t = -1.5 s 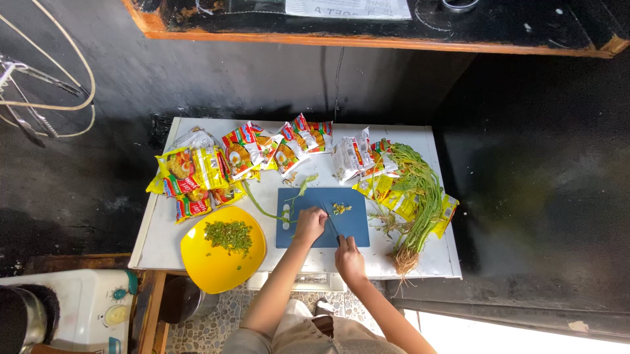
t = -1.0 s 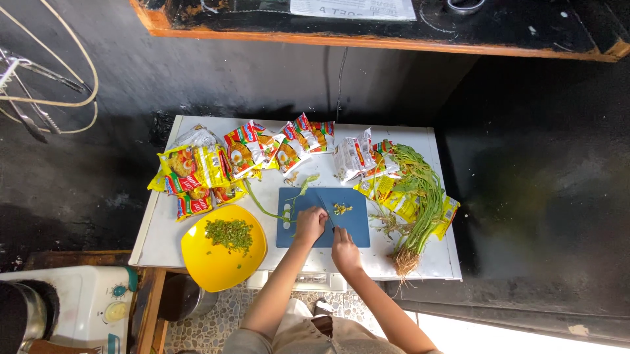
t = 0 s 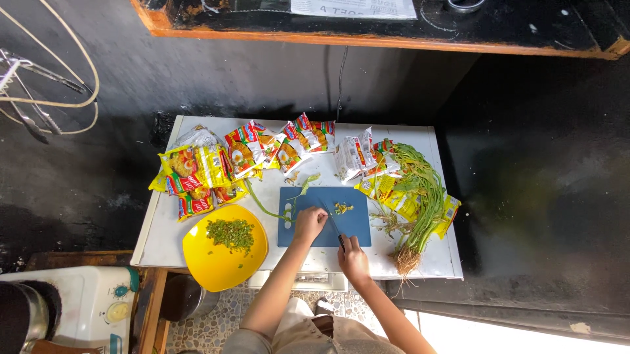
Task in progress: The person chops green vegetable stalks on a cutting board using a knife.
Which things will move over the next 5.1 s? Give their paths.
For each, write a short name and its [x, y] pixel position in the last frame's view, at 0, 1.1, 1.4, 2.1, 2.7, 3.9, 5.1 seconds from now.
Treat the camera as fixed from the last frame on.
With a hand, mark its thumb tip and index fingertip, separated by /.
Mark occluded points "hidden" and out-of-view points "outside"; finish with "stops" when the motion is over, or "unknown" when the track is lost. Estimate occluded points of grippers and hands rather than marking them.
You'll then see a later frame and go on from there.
black-handled kitchen knife: [335, 225] [330, 220] [333, 220] [334, 231] [325, 216] [330, 226] [323, 218]
right hand: [342, 247]/[344, 235] [337, 242]/[339, 230] [342, 242]/[343, 231] [339, 247]/[341, 237] [333, 237]/[334, 226] [335, 244]/[337, 233] [332, 239]/[333, 227]

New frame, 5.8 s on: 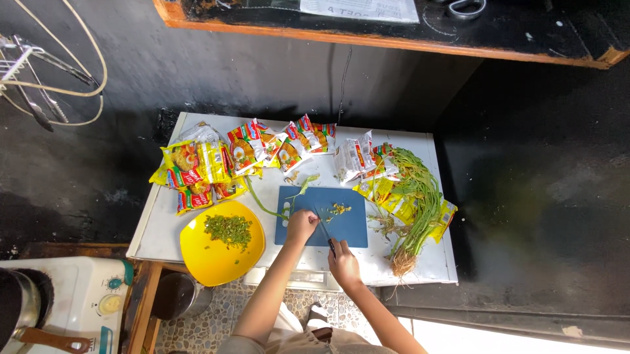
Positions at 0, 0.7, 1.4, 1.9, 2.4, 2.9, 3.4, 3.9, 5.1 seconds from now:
black-handled kitchen knife: [325, 231] [319, 218] [329, 227] [324, 234] [318, 221] [325, 229] [330, 229] [324, 237] [328, 226]

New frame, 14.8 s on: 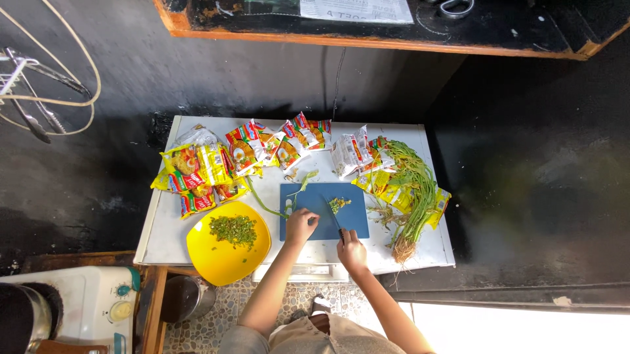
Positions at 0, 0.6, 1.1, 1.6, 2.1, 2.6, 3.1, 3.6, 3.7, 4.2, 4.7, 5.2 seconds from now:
black-handled kitchen knife: [336, 220] [327, 231] [319, 212] [338, 226] [343, 233] [342, 233] [340, 228] [335, 224] [337, 226] [338, 222] [338, 232] [337, 229]
short green vegetable stalks: [316, 217] [318, 216] [317, 211] [320, 222] [333, 213] stops
left hand: [317, 219]/[317, 218] [318, 216]/[317, 215] [317, 212]/[317, 212] [321, 223]/[319, 222] [331, 217]/[331, 217] stops
right hand: [341, 240]/[344, 229] [333, 249]/[334, 238] [327, 233]/[328, 221] [344, 245]/[345, 233] [347, 249]/[349, 238] [345, 249]/[348, 238] [342, 246]/[345, 235] [340, 242]/[342, 231] [341, 245]/[343, 233] [344, 243]/[346, 231] [342, 248]/[344, 237] [342, 247]/[343, 237]

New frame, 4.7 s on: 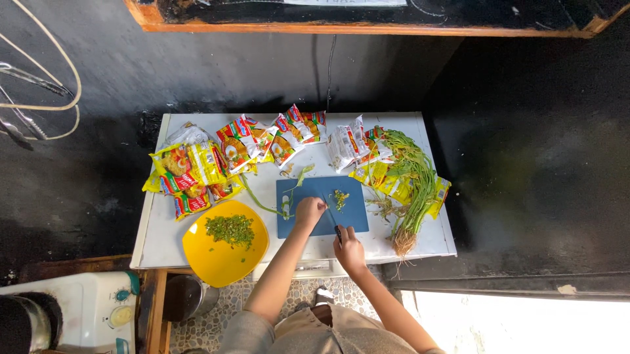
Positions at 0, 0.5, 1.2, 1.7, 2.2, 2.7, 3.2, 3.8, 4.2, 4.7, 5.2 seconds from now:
black-handled kitchen knife: [334, 221] [332, 218] [328, 210] [331, 214] [331, 213] [329, 219] [325, 207] [327, 213] [335, 212] [324, 222] [312, 226]
short green vegetable stalks: [326, 205] [324, 203] [324, 202] [324, 203] [323, 204] [323, 203] [323, 204] [324, 203] [321, 203] [309, 201] hidden
left hand: [326, 205]/[324, 206] [325, 205]/[325, 204] [325, 205]/[324, 205] [325, 206]/[322, 206] [322, 208]/[321, 208] [325, 205]/[321, 205] [323, 205]/[322, 204] [324, 205]/[322, 204] [324, 206]/[321, 206] [311, 200]/[310, 197] [282, 202]/[281, 200]
right hand: [338, 237]/[340, 226] [338, 236]/[339, 226] [335, 230]/[336, 220] [339, 235]/[339, 223] [337, 233]/[339, 222] [335, 236]/[337, 226] [332, 228]/[333, 217] [336, 235]/[336, 224] [341, 232]/[342, 221] [331, 239]/[332, 229] [320, 243]/[319, 231]

